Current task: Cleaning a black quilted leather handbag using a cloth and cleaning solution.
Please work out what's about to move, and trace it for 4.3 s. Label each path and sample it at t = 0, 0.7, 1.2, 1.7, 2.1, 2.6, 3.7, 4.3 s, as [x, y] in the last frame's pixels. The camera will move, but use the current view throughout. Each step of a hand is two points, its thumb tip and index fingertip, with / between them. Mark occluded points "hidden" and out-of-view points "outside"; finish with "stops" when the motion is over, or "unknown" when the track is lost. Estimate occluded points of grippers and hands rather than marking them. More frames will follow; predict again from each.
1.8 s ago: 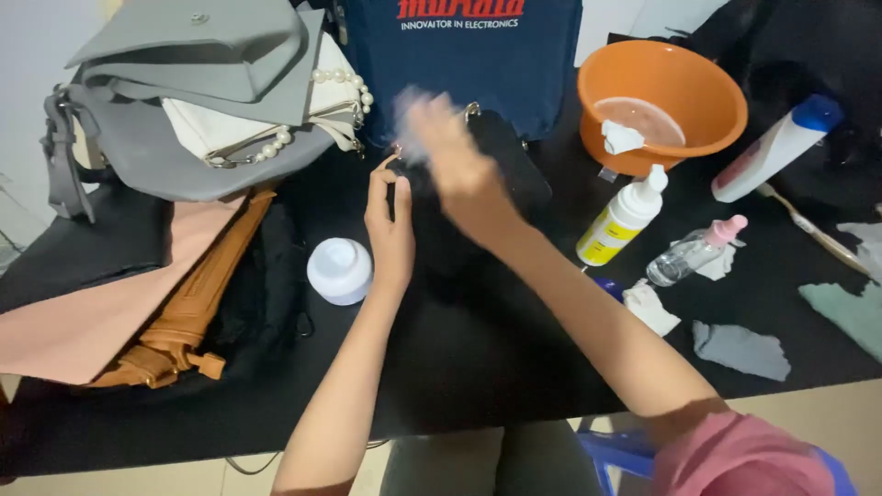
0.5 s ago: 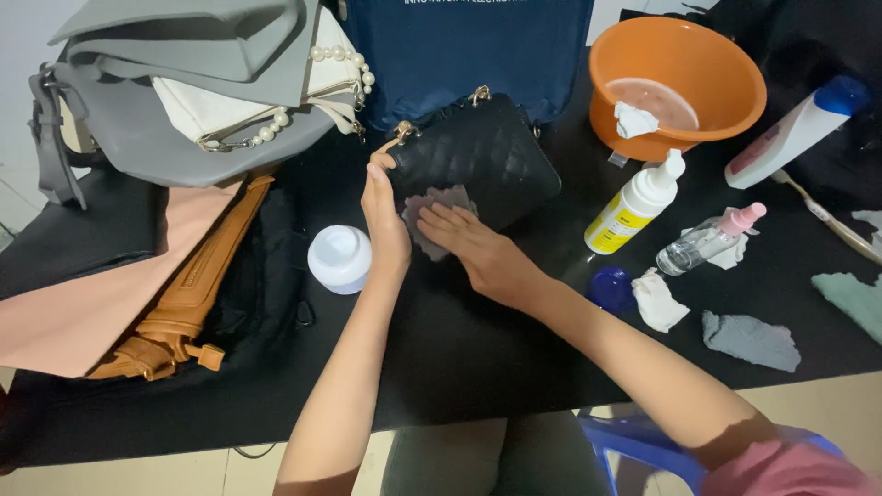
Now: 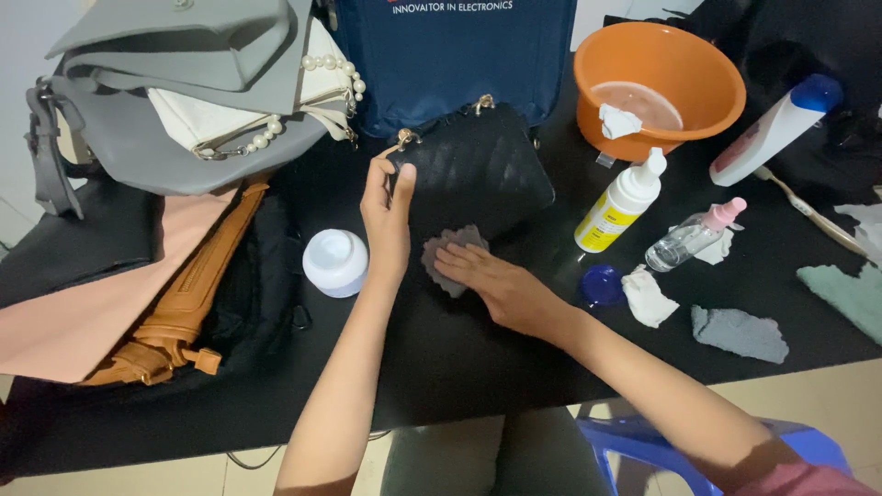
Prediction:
black quilted leather handbag: [470, 176] [445, 178] [501, 167] [495, 168] [493, 167] [492, 166] [467, 167] [470, 173]
small grey and pink cloth: [453, 256] [459, 98] [436, 140] [445, 146] [447, 148] [453, 160] [466, 198] [481, 245]
right hand: [467, 279]/[433, 266] [480, 125]/[458, 82] [403, 184]/[410, 114] [406, 218]/[412, 142] [412, 216]/[416, 145] [420, 223]/[424, 156] [469, 224]/[440, 199] [486, 268]/[457, 249]

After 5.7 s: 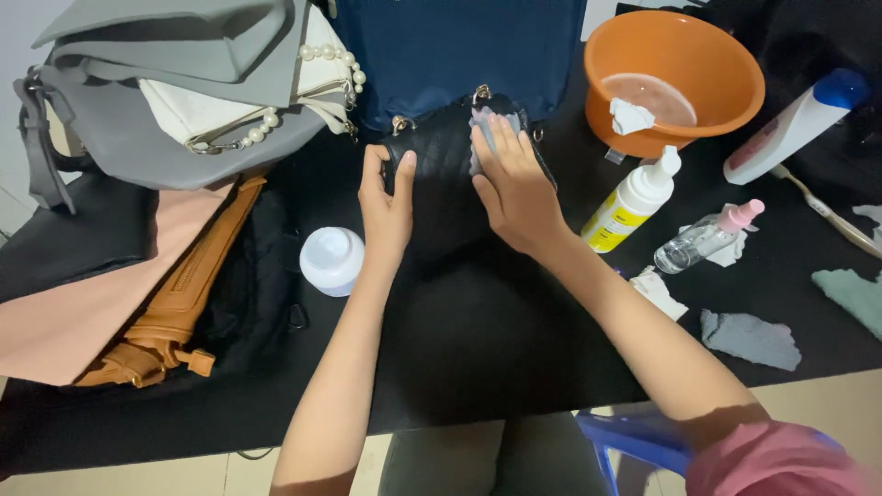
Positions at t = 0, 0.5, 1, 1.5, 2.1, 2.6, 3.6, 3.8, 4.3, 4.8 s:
small grey and pink cloth: [493, 134] [503, 161] [510, 190] [525, 223] [524, 62] [497, 100] [528, 153] [531, 167] [538, 197] [510, 231]
right hand: [474, 176]/[470, 129] [483, 204]/[478, 159] [493, 236]/[488, 190] [507, 270]/[502, 224] [526, 103]/[517, 45] [470, 138]/[483, 83] [493, 194]/[504, 145] [498, 210]/[512, 161] [503, 241]/[518, 190] [589, 182]/[513, 192]

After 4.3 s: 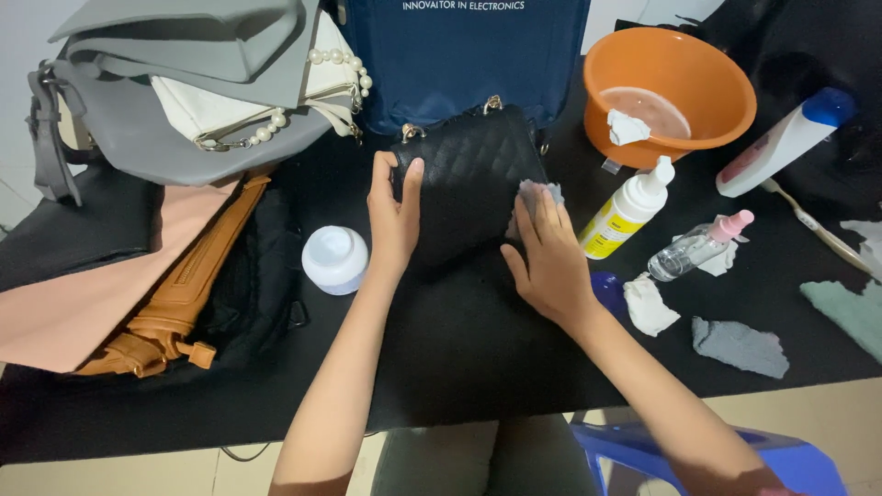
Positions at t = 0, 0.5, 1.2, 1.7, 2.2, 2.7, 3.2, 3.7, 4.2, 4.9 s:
black quilted leather handbag: [471, 179] [472, 174] [492, 169] [478, 166] [476, 173] [456, 179] [473, 182] [485, 181] [463, 187] [466, 184]
small grey and pink cloth: [536, 203] [509, 234] [451, 156] [465, 195] [477, 238] [490, 136] [464, 161] [414, 152] [507, 158] [512, 164]
left hand: [415, 162]/[407, 174] [411, 156]/[405, 169] [406, 157]/[402, 169] [406, 159]/[404, 171] [408, 160]/[406, 176] [393, 160]/[401, 177] [388, 165]/[397, 183] [383, 173]/[398, 185] [388, 167]/[400, 184] [396, 167]/[402, 183]
right hand: [501, 244]/[517, 195] [586, 189]/[513, 197] [427, 210]/[425, 156] [443, 247]/[440, 196] [468, 284]/[453, 243] [478, 166]/[480, 130] [448, 211]/[441, 163] [397, 207]/[392, 155] [472, 199]/[487, 154] [475, 203]/[496, 159]

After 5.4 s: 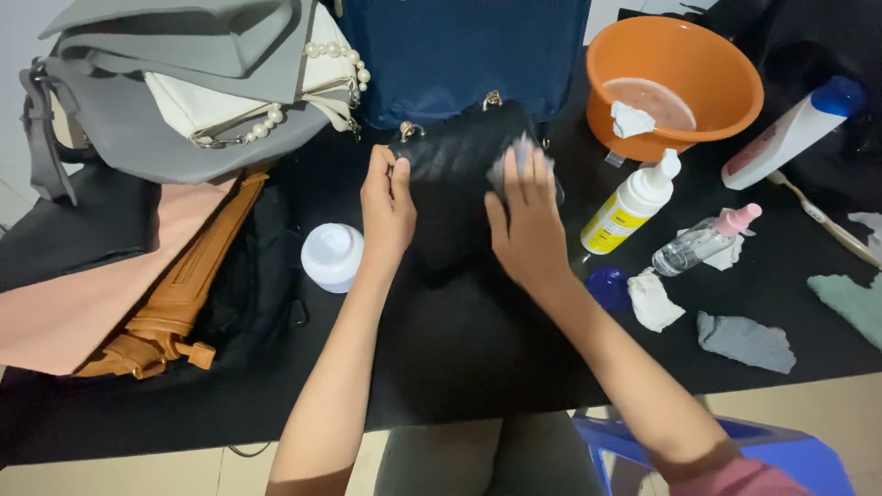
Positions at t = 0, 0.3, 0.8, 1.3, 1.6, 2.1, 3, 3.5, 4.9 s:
black quilted leather handbag: [466, 176] [488, 171] [479, 185] [512, 179] [454, 191] [457, 192] [459, 183] [470, 174] [463, 178]
small grey and pink cloth: [520, 163] [425, 135] [445, 233] [436, 134] [467, 120] [501, 122] [524, 124] [528, 180] [515, 142]
left hand: [398, 159]/[400, 178] [388, 159]/[402, 172] [430, 165]/[403, 170] [433, 169]/[403, 177] [434, 165]/[405, 177] [433, 164]/[406, 179] [431, 164]/[403, 178] [409, 159]/[407, 181] [392, 159]/[395, 186]
right hand: [485, 199]/[503, 154] [408, 176]/[403, 122] [432, 283]/[423, 238] [426, 178]/[426, 123] [454, 154]/[452, 109] [464, 173]/[490, 110] [464, 170]/[514, 109] [473, 226]/[517, 169] [462, 204]/[497, 137]

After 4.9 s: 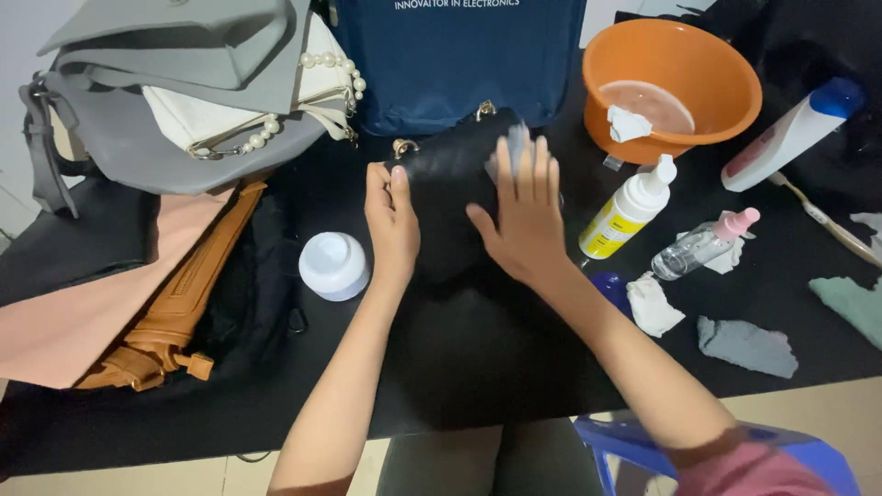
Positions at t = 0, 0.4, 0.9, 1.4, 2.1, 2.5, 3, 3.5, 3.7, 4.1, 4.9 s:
black quilted leather handbag: [462, 187] [479, 188] [463, 192] [467, 193] [498, 189] [480, 195] [469, 203] [472, 202] [479, 203] [481, 204] [463, 196]
small grey and pink cloth: [513, 152] [435, 216] [465, 148] [539, 201] [403, 158] [433, 246] [735, 344] [767, 291] stops
white bottle with blue cap: [788, 136] [788, 136] [788, 136] [788, 136] [788, 136] [788, 136] [788, 136] [788, 136] [788, 136] [808, 135] [800, 303]
left hand: [390, 170]/[394, 196] [384, 173]/[390, 199] [381, 171]/[387, 195] [384, 169]/[390, 194] [355, 170]/[396, 177] [345, 179]/[403, 187] [395, 173]/[388, 198] [410, 176]/[383, 203] [413, 178]/[394, 206] [443, 205]/[400, 204] [793, 274]/[747, 254]
right hand: [461, 212]/[495, 146] [409, 305]/[414, 220] [427, 210]/[449, 145] [488, 258]/[518, 193] [376, 237]/[376, 157] [410, 327]/[408, 248] [748, 331]/[737, 309] [840, 202]/[845, 181] outside [796, 128]/[819, 128] [743, 344]/[717, 308]

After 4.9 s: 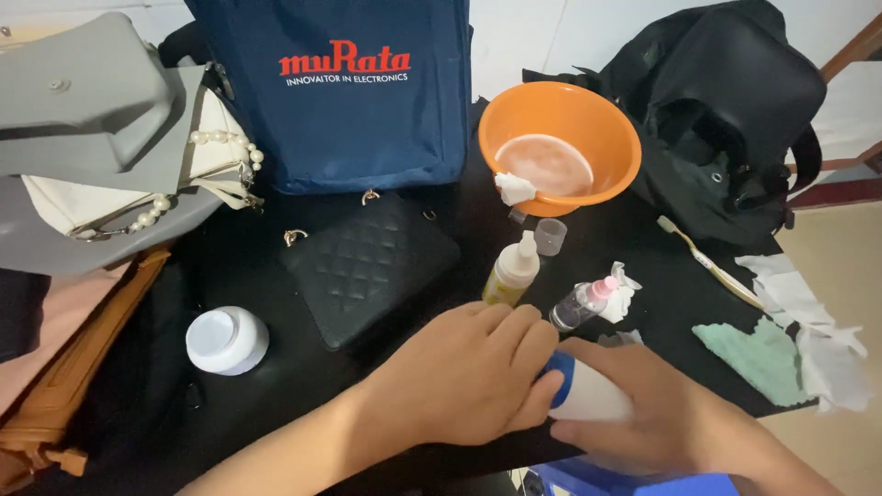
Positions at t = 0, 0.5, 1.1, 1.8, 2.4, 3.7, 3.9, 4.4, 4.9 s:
white bottle with blue cap: [590, 393] [628, 378] [694, 168] [602, 157] [607, 154] [670, 165] [652, 172] [613, 182] [613, 182]
white tissue wipe: [514, 187] [514, 187] [496, 170] [500, 189] [506, 190] [463, 166] [459, 165] [433, 154] [456, 164]
left hand: [562, 378]/[535, 353] [528, 223]/[535, 229] [504, 169]/[487, 176] [496, 173]/[504, 177] [505, 188]/[511, 184] [442, 170]/[466, 160] [434, 172]/[459, 161] [422, 164]/[432, 155] [438, 182]/[435, 164]
right hand: [552, 429]/[542, 388] [606, 398]/[586, 365] [650, 189]/[686, 158] [560, 165]/[557, 136] [591, 165]/[542, 136] [685, 138]/[722, 102] [673, 142]/[697, 122] [653, 165]/[714, 126] [475, 161]/[474, 164]

